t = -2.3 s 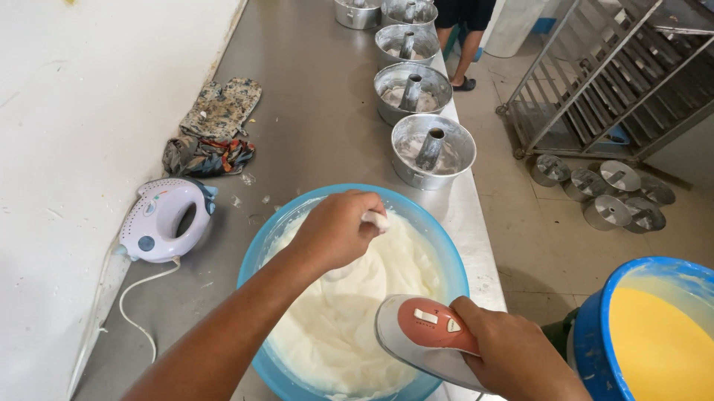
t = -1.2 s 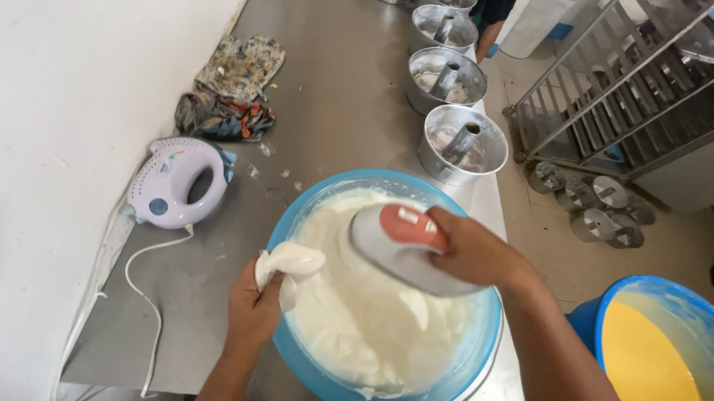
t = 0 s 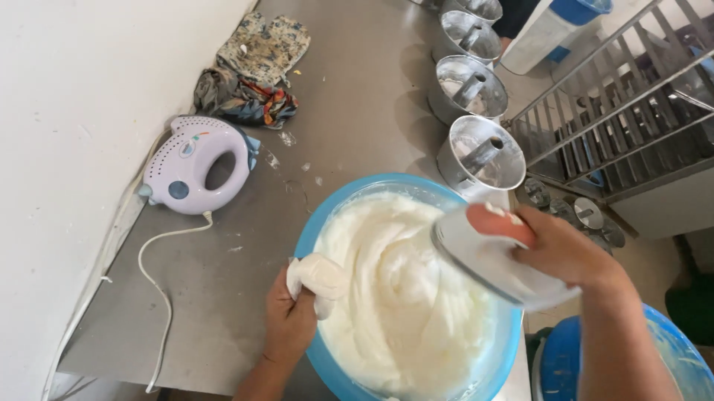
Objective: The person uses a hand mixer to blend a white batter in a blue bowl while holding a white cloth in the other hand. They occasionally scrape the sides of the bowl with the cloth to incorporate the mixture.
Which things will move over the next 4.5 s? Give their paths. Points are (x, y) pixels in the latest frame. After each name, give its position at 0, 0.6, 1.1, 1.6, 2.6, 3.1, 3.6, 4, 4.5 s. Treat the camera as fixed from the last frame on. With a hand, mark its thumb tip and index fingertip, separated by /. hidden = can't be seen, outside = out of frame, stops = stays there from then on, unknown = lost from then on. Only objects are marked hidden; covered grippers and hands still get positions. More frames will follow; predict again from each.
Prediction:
white and orange hand mixer: (500, 253) (479, 241) (487, 251) (491, 272) (498, 257) (462, 342) (498, 360) (494, 354) (472, 247)
small white plastic bag: (318, 280) (308, 282) (311, 281) (310, 280) (309, 273) (333, 234) hidden hidden hidden
left hand: (311, 276)/(321, 272) (299, 279)/(306, 291) (303, 275)/(304, 294) (301, 274)/(311, 286) (304, 271)/(308, 254) (326, 244)/(326, 220) (423, 211)/(429, 202) (413, 247)/(422, 244) (346, 274)/(352, 270)
right hand: (516, 252)/(500, 230) (494, 240)/(474, 217) (501, 246)/(485, 227) (507, 265)/(485, 248) (516, 249)/(500, 227) (496, 343)/(477, 326) (530, 369)/(525, 346) (527, 364)/(522, 339) (484, 257)/(478, 221)

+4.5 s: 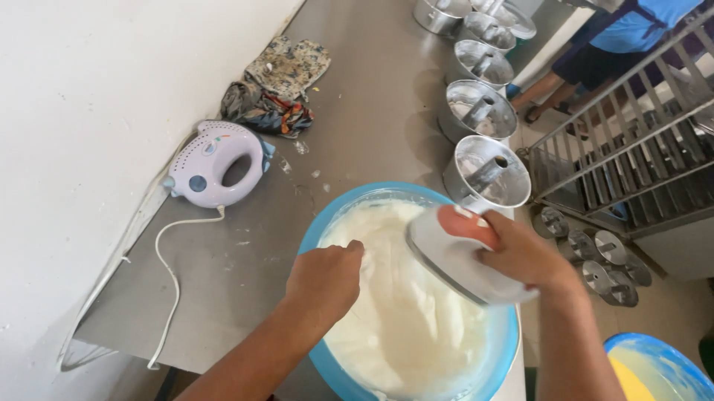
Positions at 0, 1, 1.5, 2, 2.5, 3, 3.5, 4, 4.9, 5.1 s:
white and orange hand mixer: (465, 253) (493, 294) (490, 305) (456, 300) (436, 266) (458, 260) (460, 292) (496, 353) (505, 293) (435, 259)
small white plastic bag: hidden (388, 297) (417, 237) (396, 226) (406, 225) (437, 206) (476, 187) (498, 211) (455, 201) (422, 206)
left hand: (340, 267)/(347, 265) (381, 296)/(371, 287) (418, 247)/(418, 239) (398, 237)/(404, 224) (402, 239)/(409, 227) (424, 216)/(439, 199) (470, 190)/(480, 180) (495, 221)/(509, 215) (458, 187)/(474, 184) (423, 193)/(435, 191)
right hand: (476, 262)/(473, 228) (504, 286)/(491, 268) (500, 297)/(489, 268) (480, 301)/(459, 269) (443, 267)/(433, 246) (465, 263)/(452, 242) (494, 310)/(486, 292) (524, 367)/(511, 348) (519, 291)/(517, 267) (439, 271)/(437, 242)

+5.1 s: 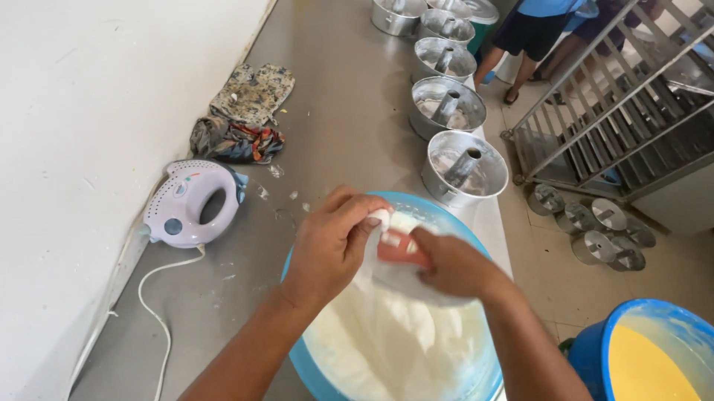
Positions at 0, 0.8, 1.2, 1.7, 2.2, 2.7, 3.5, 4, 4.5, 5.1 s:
white and orange hand mixer: (415, 265) (457, 301) (404, 326) (473, 255) (402, 260) (479, 288) (483, 378) (486, 380) (496, 317) (495, 325)
small white plastic bag: (378, 223) (356, 184) (378, 196) (368, 200) (323, 200) (410, 219) (493, 222) (458, 238) (425, 252) (401, 268)
left hand: (376, 211)/(390, 206) (373, 183)/(388, 177) (387, 186)/(399, 178) (386, 189)/(392, 182) (350, 186)/(359, 175) (424, 207)/(419, 211) (471, 205)/(439, 215) (416, 249)/(421, 255) (404, 227)/(392, 245) (376, 246)/(407, 252)
right hand: (420, 277)/(415, 248) (469, 288)/(451, 259) (433, 334)/(413, 297) (489, 256)/(482, 238) (402, 260)/(402, 246) (494, 290)/(483, 263) (508, 397)/(502, 370) outside/(509, 373) (517, 320)/(502, 285) (514, 326)/(508, 305)

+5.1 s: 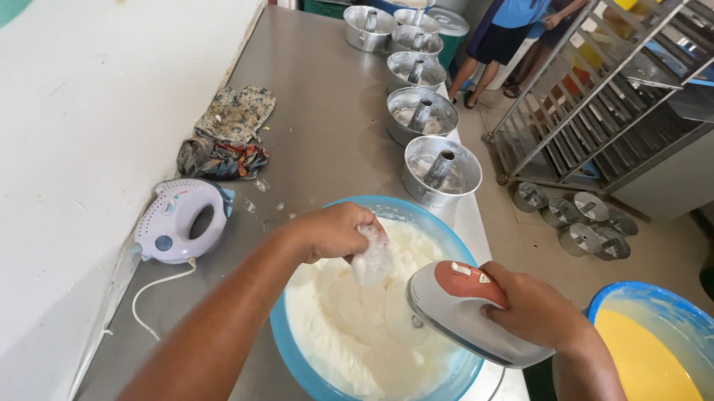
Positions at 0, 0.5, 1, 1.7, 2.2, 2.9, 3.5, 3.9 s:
white and orange hand mixer: (473, 311) (470, 296) (475, 291) (465, 293) (457, 270) (422, 252) (372, 272) (441, 294)
small white plastic bag: (371, 256) (358, 255) (380, 216) (397, 191) (378, 214) (307, 226) (247, 252) (247, 252)
left hand: (354, 243)/(384, 247) (349, 230)/(384, 223) (363, 202)/(394, 199) (372, 176)/(360, 202) (371, 220)/(366, 191) (308, 212)/(319, 215) (280, 291)/(265, 245) (444, 240)/(447, 237)
right hand: (489, 309)/(483, 291) (486, 294)/(478, 272) (490, 287)/(483, 267) (481, 291)/(469, 274) (468, 266)/(457, 237) (436, 248)/(428, 233) (399, 274)/(388, 258) (443, 278)/(452, 256)

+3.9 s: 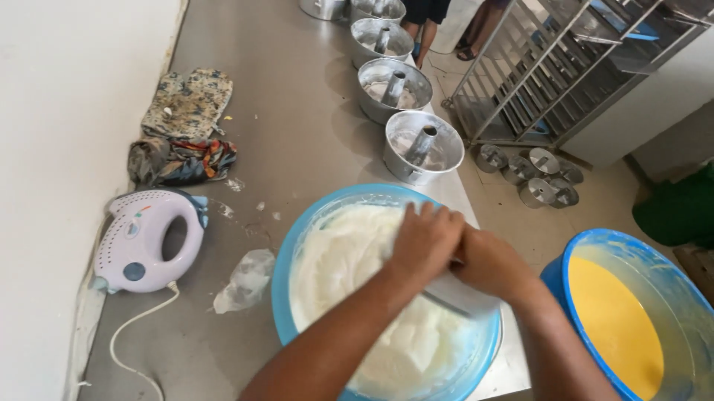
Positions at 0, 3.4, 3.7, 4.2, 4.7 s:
white and orange hand mixer: (452, 281) (425, 266) (365, 279) (465, 242) (454, 258)
left hand: (450, 227)/(452, 223) (412, 265)/(417, 245) (377, 307)/(381, 289) (435, 221)/(442, 212) (417, 244)/(433, 233)

